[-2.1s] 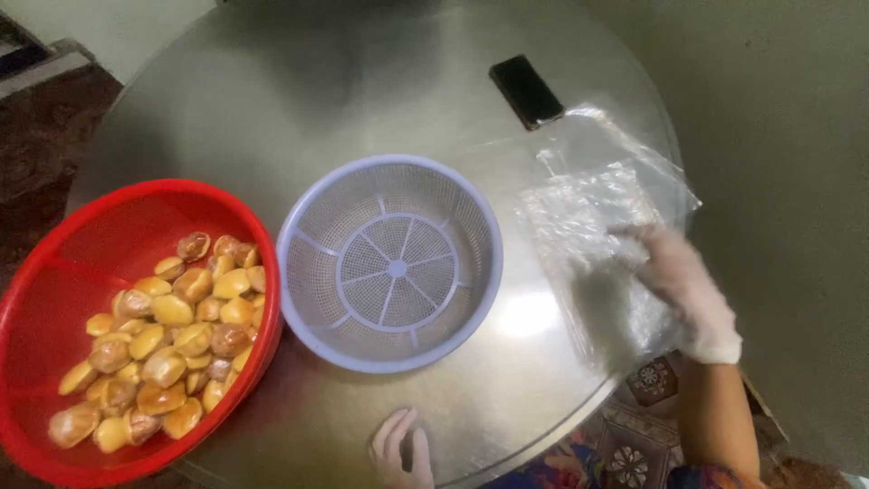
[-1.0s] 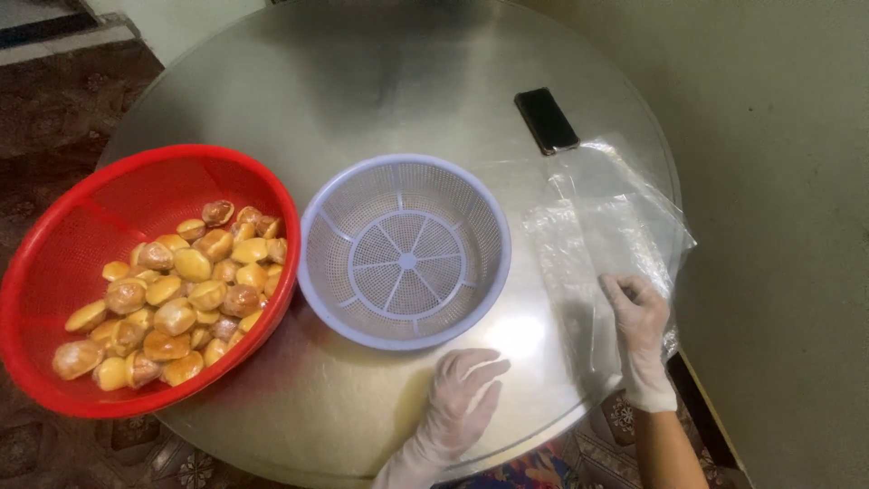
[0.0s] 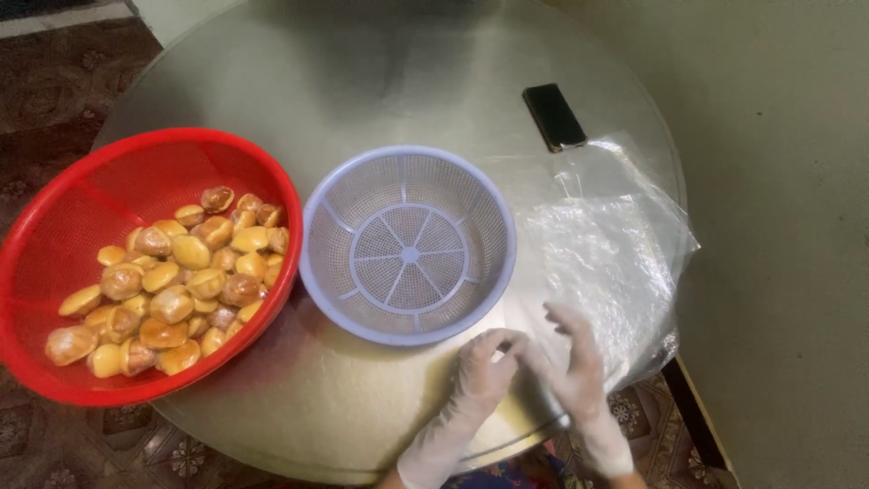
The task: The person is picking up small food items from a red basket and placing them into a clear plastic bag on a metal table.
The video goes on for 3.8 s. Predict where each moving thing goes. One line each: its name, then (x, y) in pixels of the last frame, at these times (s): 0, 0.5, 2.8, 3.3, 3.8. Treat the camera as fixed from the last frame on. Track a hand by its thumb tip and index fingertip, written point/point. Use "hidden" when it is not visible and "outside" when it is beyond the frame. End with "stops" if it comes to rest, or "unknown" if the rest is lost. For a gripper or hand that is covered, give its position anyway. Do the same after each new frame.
clear plastic bag: (577, 310) (554, 316) (594, 360) (586, 389) (551, 393)
left hand: (516, 350)/(522, 346) (506, 347)/(505, 355) (533, 331)/(537, 322) (533, 404)/(539, 411) (480, 356)/(484, 360)
right hand: (522, 349)/(546, 305) (577, 348)/(577, 332) (634, 375)/(632, 359) unknown

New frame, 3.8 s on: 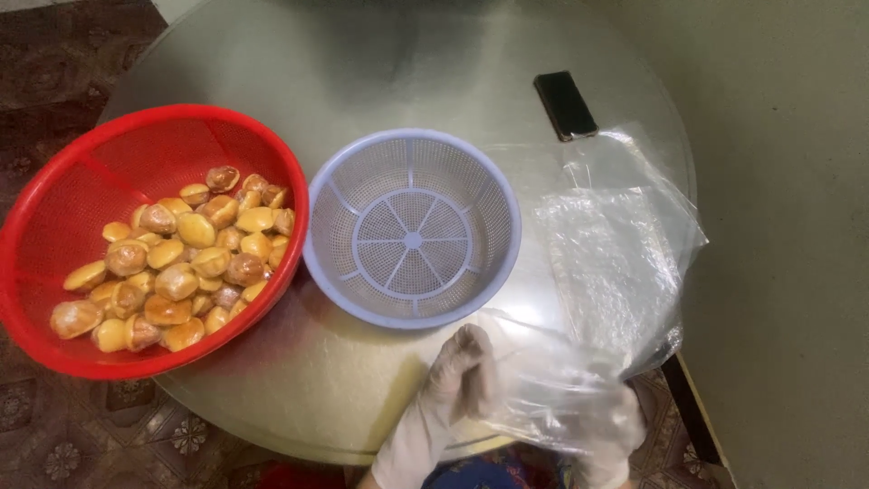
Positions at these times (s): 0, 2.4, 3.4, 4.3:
clear plastic bag: (550, 386) (428, 420) (472, 488) (485, 450)
left hand: (481, 346)/(485, 350) (345, 426)/(401, 386) outside/(423, 477) (412, 467)/(458, 391)
right hand: (594, 398)/(606, 415) (485, 464)/(474, 382) (479, 484)/(458, 486) (442, 441)/(447, 438)

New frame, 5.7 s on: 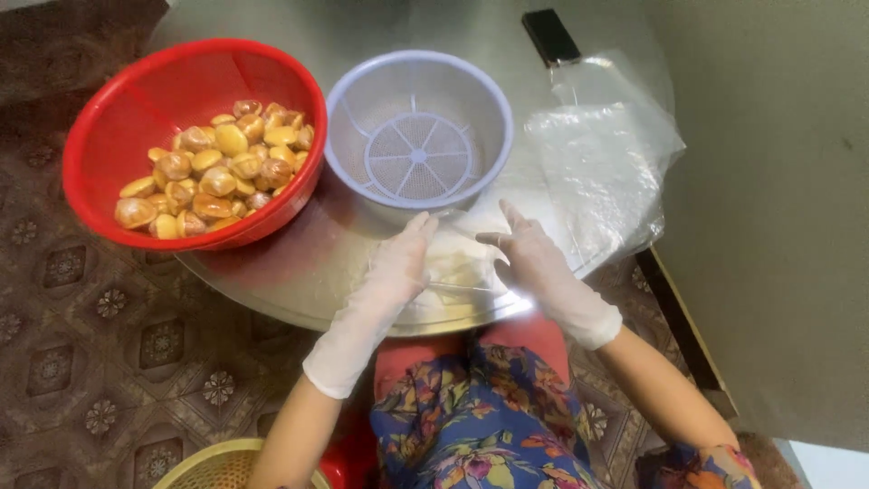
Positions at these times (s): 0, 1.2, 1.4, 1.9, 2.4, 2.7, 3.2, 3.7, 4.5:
clear plastic bag: (464, 272) (462, 255) (462, 254) (454, 265) (455, 265) (450, 268) (455, 266) (467, 268) (473, 274)
lavender plastic colander: (418, 136) (418, 136) (430, 128) (445, 102) (229, 35) (203, 95) (244, 81) (402, 82) (197, 67)
red plastic basket: (196, 145) (196, 145) (196, 145) (196, 145) (196, 145) (215, 151) (239, 154) (364, 140) (435, 122)
left hand: (420, 272)/(432, 222) (414, 259)/(433, 215) (407, 260)/(431, 214) (408, 264)/(424, 224) (419, 264)/(423, 229) (403, 273)/(411, 237) (418, 258)/(421, 234) (428, 263)/(434, 231) (413, 280)/(431, 240)
right hand: (500, 264)/(478, 242) (502, 159)/(516, 160) (480, 145)/(472, 158) (501, 138)/(495, 140) (371, 65)/(360, 80) (313, 63)/(328, 92) (363, 81)/(350, 97) (507, 87)/(487, 93) (349, 85)/(339, 107)

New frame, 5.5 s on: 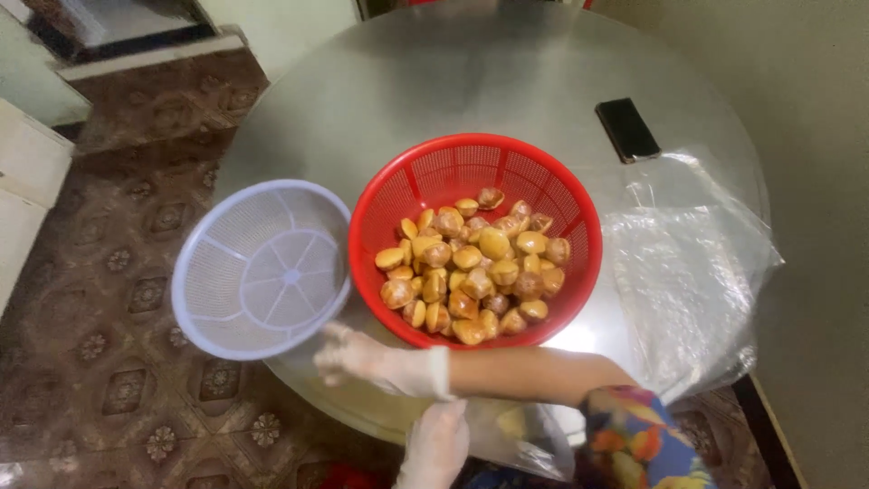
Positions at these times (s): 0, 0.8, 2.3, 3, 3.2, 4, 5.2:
clear plastic bag: (516, 435) (512, 406) (499, 418) stops
left hand: (454, 417)/(464, 411) (462, 389)/(477, 352) (459, 406)/(476, 380) (441, 425)/(461, 374) stops
right hand: (320, 357)/(318, 324) (526, 351)/(520, 324) (503, 420)/(476, 370) (501, 433)/(507, 421) (494, 433)/(482, 414) (493, 424)/(474, 402) (511, 277)/(507, 245)

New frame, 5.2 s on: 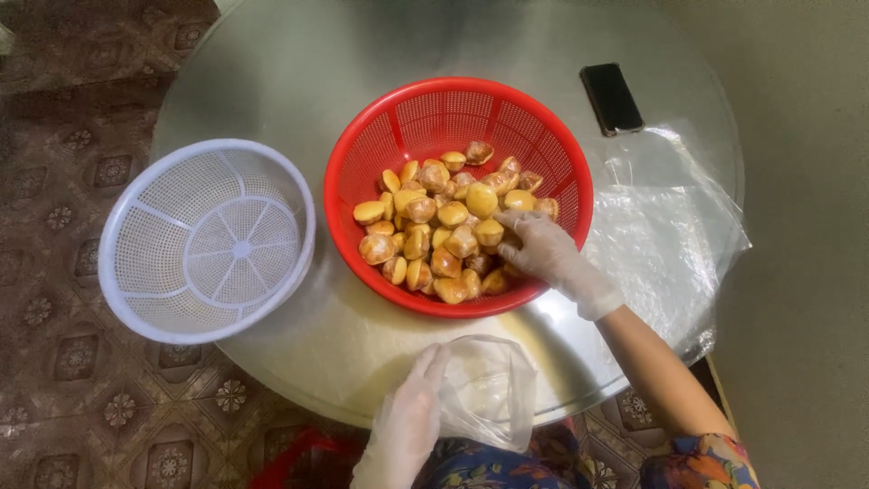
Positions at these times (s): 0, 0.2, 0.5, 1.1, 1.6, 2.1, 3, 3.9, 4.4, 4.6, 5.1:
clear plastic bag: (482, 391) (484, 391) (482, 384) (480, 379) (493, 376) (492, 370) (488, 378) (483, 376) (483, 378) (477, 373) (480, 366)
small round yellow food piece: (489, 232) (489, 235) (493, 237) (508, 230) (499, 274) (502, 274) hidden hidden hidden (456, 351) (457, 347)
left hand: (415, 396)/(443, 347) (417, 389)/(442, 341) (426, 378)/(442, 332) (434, 370)/(441, 330) (445, 372)/(453, 329) (446, 370)/(452, 322) (444, 384)/(458, 333) (437, 393)/(453, 336) (438, 393)/(453, 337) (435, 390)/(449, 334) (434, 389)/(447, 331)
right hand: (498, 247)/(494, 213) (491, 253)/(484, 212) (490, 257)/(485, 223) (511, 227)/(491, 209) (507, 253)/(481, 269) (548, 274)/(496, 260) (476, 356)/(485, 359) (468, 353)/(464, 361) (467, 360)/(474, 370) (467, 366)/(466, 366) (504, 370)/(504, 342)

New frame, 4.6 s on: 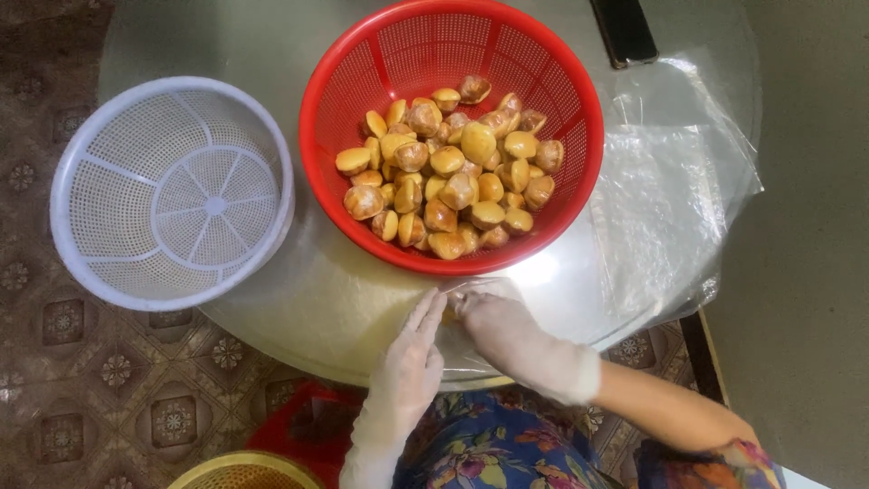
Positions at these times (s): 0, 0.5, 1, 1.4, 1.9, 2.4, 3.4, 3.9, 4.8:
clear plastic bag: (472, 334) (475, 327) (476, 329) (473, 330) (475, 330) (478, 329) (467, 326) (454, 333) (455, 333)
left hand: (428, 353)/(441, 294) (427, 352)/(440, 292) (424, 341)/(436, 289) (437, 335)/(447, 312) (445, 319)/(438, 329) (445, 319)/(435, 326) (457, 352)/(472, 336) (410, 218)/(419, 203) (463, 199)/(464, 187)
right hand: (462, 325)/(460, 325) (500, 331)/(501, 301) (509, 327)/(494, 290) (510, 333)/(490, 285) (506, 337)/(488, 288) (506, 333)/(486, 283) (504, 339)/(481, 292) (502, 345)/(484, 298) (501, 346)/(484, 297)

